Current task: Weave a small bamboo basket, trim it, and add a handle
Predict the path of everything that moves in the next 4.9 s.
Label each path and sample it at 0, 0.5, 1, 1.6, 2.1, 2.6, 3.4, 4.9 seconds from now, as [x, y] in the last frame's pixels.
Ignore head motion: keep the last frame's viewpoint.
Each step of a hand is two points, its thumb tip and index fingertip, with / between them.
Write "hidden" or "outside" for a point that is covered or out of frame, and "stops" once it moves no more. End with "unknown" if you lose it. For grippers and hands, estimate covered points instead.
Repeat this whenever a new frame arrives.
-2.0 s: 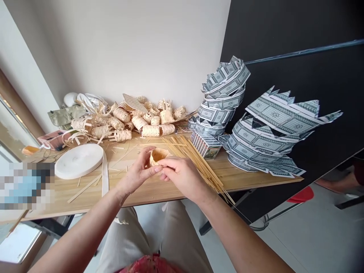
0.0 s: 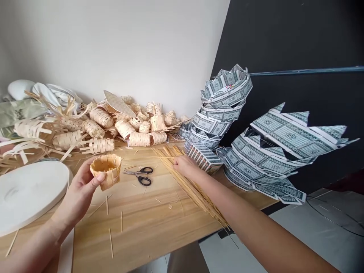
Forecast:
small woven bamboo basket: [106, 171] [60, 147] outside outside [31, 203] [134, 243] [162, 247] [171, 267]
long flat bamboo strip: [98, 207] [98, 207] [98, 207] [98, 207] [167, 151] [231, 214] [276, 231] hidden
left hand: [105, 171]/[104, 158] [41, 150]/[49, 140] unknown
right hand: [172, 166]/[177, 168] [179, 168]/[180, 172] [104, 198]/[101, 207] [97, 183]/[97, 190] [178, 152]/[172, 159] [212, 203]/[188, 190] [260, 214]/[216, 205] [242, 253]/outside

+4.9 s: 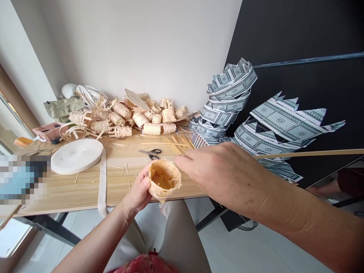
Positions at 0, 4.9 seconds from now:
small woven bamboo basket: [164, 180] [173, 186]
left hand: [151, 174]/[164, 165] [165, 187]/[170, 170]

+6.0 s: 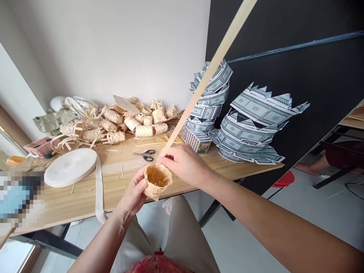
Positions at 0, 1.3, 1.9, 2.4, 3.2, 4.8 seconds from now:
small woven bamboo basket: [158, 180] [148, 166] [148, 171] [151, 171] [150, 169] [148, 183]
long flat bamboo strip: [205, 82] [204, 77] [151, 92] [126, 144] [189, 164] [208, 163]
left hand: [147, 180]/[155, 165] [139, 167]/[148, 162] [145, 169]/[159, 168] [144, 178]/[145, 160] [139, 172]/[139, 162] [142, 196]/[135, 165]
right hand: [161, 157]/[165, 167] [166, 137]/[156, 139] [137, 98]/[130, 127] [150, 148]/[156, 163] [165, 199]/[167, 216] [195, 183]/[182, 186]

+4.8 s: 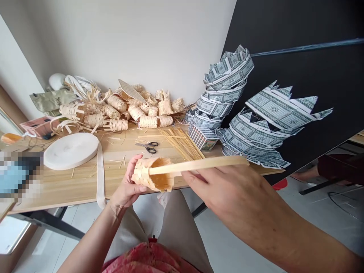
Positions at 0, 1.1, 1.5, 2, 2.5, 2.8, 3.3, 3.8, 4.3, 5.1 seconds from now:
small woven bamboo basket: [154, 174] [168, 179] [178, 185] [176, 181] [176, 186] [174, 187] [173, 176] [167, 169] [169, 171] [170, 173]
long flat bamboo strip: [227, 161] [242, 147] [244, 159] [221, 140] [216, 144] [212, 144] [213, 137] [211, 133] [240, 144] [242, 133]
left hand: [148, 187]/[141, 155] [159, 198]/[165, 165] [167, 199]/[173, 169] [170, 198]/[171, 167] [173, 160]/[174, 165] [172, 164]/[171, 167] [158, 157]/[170, 154] [167, 188]/[168, 159] [172, 190]/[163, 159] [171, 193]/[167, 160]
right hand: [210, 180]/[194, 181] [202, 156]/[208, 175] [198, 161]/[205, 178] [188, 161]/[195, 171] [182, 164]/[191, 173] [177, 167]/[183, 172] [179, 161]/[182, 163] [184, 158]/[187, 163] [190, 156]/[198, 165] [196, 153]/[203, 163]

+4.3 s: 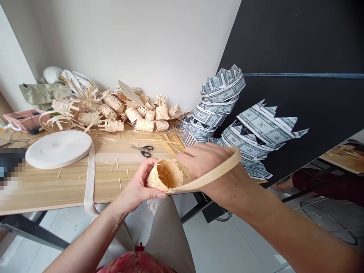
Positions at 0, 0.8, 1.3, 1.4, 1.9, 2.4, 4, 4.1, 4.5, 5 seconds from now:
small woven bamboo basket: [165, 177] [166, 179] [165, 178] [165, 177] [164, 178] [163, 177] [169, 185] [169, 186] [163, 180] [160, 174]
long flat bamboo strip: [236, 155] [238, 145] [244, 158] [243, 157] [239, 157] [235, 155] [227, 153] [224, 154] [209, 148] [195, 133]
left hand: [167, 196]/[159, 163] [166, 200]/[163, 165] [167, 198]/[161, 164] [167, 196]/[160, 164] [166, 194]/[161, 165] [166, 192]/[163, 166] [168, 197]/[167, 177] [167, 199]/[168, 178] [165, 191]/[164, 170] [158, 188]/[157, 163]
right hand: [187, 163]/[195, 173] [193, 160]/[200, 171] [198, 164]/[195, 178] [194, 161]/[193, 178] [190, 163]/[189, 177] [187, 162]/[187, 176] [177, 172]/[178, 167] [174, 166]/[177, 165] [166, 169]/[167, 166] [173, 155]/[175, 144]

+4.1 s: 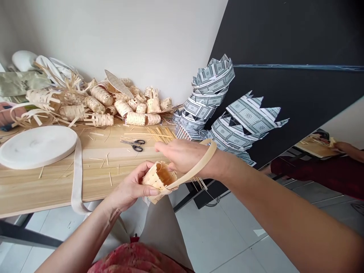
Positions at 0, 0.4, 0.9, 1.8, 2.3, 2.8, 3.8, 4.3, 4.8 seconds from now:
small woven bamboo basket: [159, 180] [154, 174] [149, 168] [151, 176] [152, 176] [151, 175] [151, 171] [153, 167] [154, 177]
long flat bamboo strip: [213, 145] [198, 139] [185, 124] [197, 136] [192, 137] [181, 135] [161, 123] [172, 129] [187, 156]
left hand: [158, 192]/[158, 172] [156, 185]/[155, 164] [148, 183]/[147, 158] [150, 189]/[148, 165] [152, 189]/[150, 165] [153, 187]/[150, 164] [152, 177]/[149, 156] [155, 183]/[149, 157] [153, 193]/[147, 162]
right hand: [165, 159]/[167, 158] [156, 162]/[157, 159] [163, 148]/[165, 136] [160, 154]/[161, 160] [159, 158]/[159, 160] [160, 157]/[161, 162] [157, 147]/[154, 149] [159, 148]/[158, 150] [162, 154]/[160, 161]

